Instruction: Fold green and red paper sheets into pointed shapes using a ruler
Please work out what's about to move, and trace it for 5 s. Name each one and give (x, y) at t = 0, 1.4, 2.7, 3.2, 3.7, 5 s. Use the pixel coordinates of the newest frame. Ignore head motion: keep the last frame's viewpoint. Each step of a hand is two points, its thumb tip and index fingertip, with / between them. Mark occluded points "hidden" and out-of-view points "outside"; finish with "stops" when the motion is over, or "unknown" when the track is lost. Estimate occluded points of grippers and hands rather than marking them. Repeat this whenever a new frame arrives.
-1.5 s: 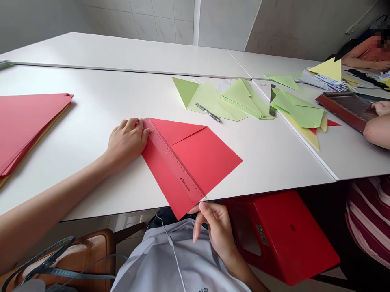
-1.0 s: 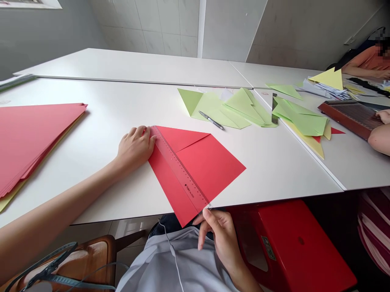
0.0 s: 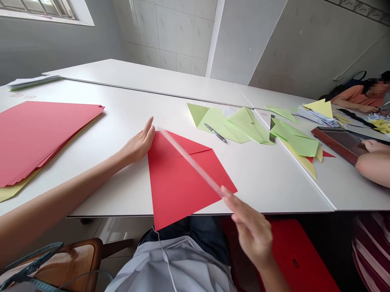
folded red paper sheet: (184, 175) (183, 169) (184, 164) stops
clear plastic ruler: (194, 165) (224, 205) (212, 211) (209, 207) (209, 207) (186, 179)
left hand: (153, 128)/(152, 118) (175, 163)/(183, 148) (157, 203)/(159, 172) (156, 202)/(159, 173) (157, 203)/(159, 172) (186, 195)/(179, 166)
right hand: (234, 216)/(229, 201) (261, 215)/(238, 212) (252, 213)/(230, 211) (253, 215)/(230, 210) (252, 215)/(230, 209) (204, 202)/(195, 183)

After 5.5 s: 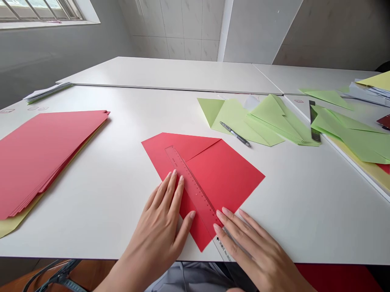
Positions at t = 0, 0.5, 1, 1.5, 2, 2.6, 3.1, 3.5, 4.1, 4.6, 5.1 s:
clear plastic ruler: (196, 197) (200, 198) (200, 199) (207, 193) (208, 194) (208, 194) (206, 201) (204, 204) (204, 203) (206, 195) (206, 193)
black and grey pen: (235, 135) (235, 135) (235, 135) (235, 135) (235, 135) (235, 135) (235, 135) (238, 124) (265, 132) (262, 174) (282, 199)
left hand: (195, 216)/(187, 178) (196, 214)/(188, 178) (195, 214)/(188, 178) (195, 211)/(195, 178) (194, 210)/(199, 178) (195, 209)/(200, 178) (193, 211)/(196, 180) (192, 213)/(195, 183) (192, 213)/(196, 182) (193, 211)/(198, 180) (196, 213)/(200, 179)
right hand: outside/(214, 229) (227, 282)/(220, 226) (233, 276)/(223, 225) (250, 268)/(237, 219) unknown

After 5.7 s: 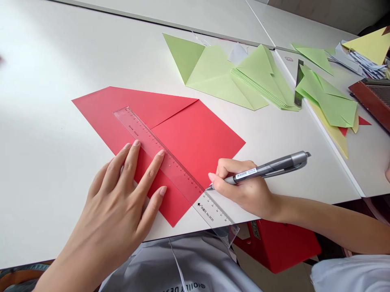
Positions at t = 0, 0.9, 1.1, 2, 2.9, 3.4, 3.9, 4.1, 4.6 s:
folded red paper sheet: (165, 143) (163, 144) (160, 145) (167, 149) (169, 150) (168, 149) (168, 146) (166, 143) (168, 139)
clear plastic ruler: (172, 169) (171, 170) (181, 178) (220, 174) (244, 198) (237, 200) (235, 199) (233, 198) (236, 199)
black and grey pen: (259, 171) (244, 255) (261, 265) (260, 200) (283, 217) (281, 219) (282, 223) (281, 228) (281, 225)
left hand: (161, 197)/(163, 152) (158, 194)/(160, 150) (156, 195)/(138, 147) (131, 193)/(137, 150) (141, 203)/(147, 165) (162, 219)/(147, 165) (161, 218)/(148, 165) (159, 217)/(148, 163) (157, 212)/(148, 160)
right hand: (210, 179)/(237, 185) (216, 243)/(225, 240) (242, 239)/(239, 262) (233, 185)/(243, 190) (261, 210)/(265, 217) (258, 206)/(263, 219) (258, 205)/(262, 218) (255, 202)/(259, 217) (252, 201)/(255, 207)

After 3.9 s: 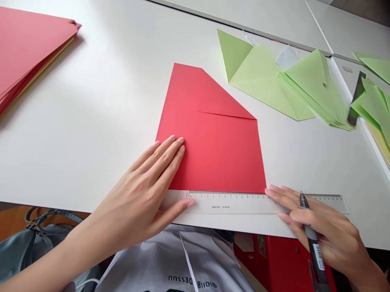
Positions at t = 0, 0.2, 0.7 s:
right hand: (284, 216)/(289, 231) (282, 214)/(287, 229) (280, 211)/(285, 218)

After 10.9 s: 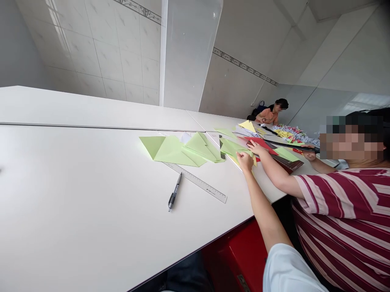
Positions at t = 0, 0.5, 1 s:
right hand: (237, 153)/(238, 154) (224, 155)/(226, 154) (188, 175)/(183, 170)

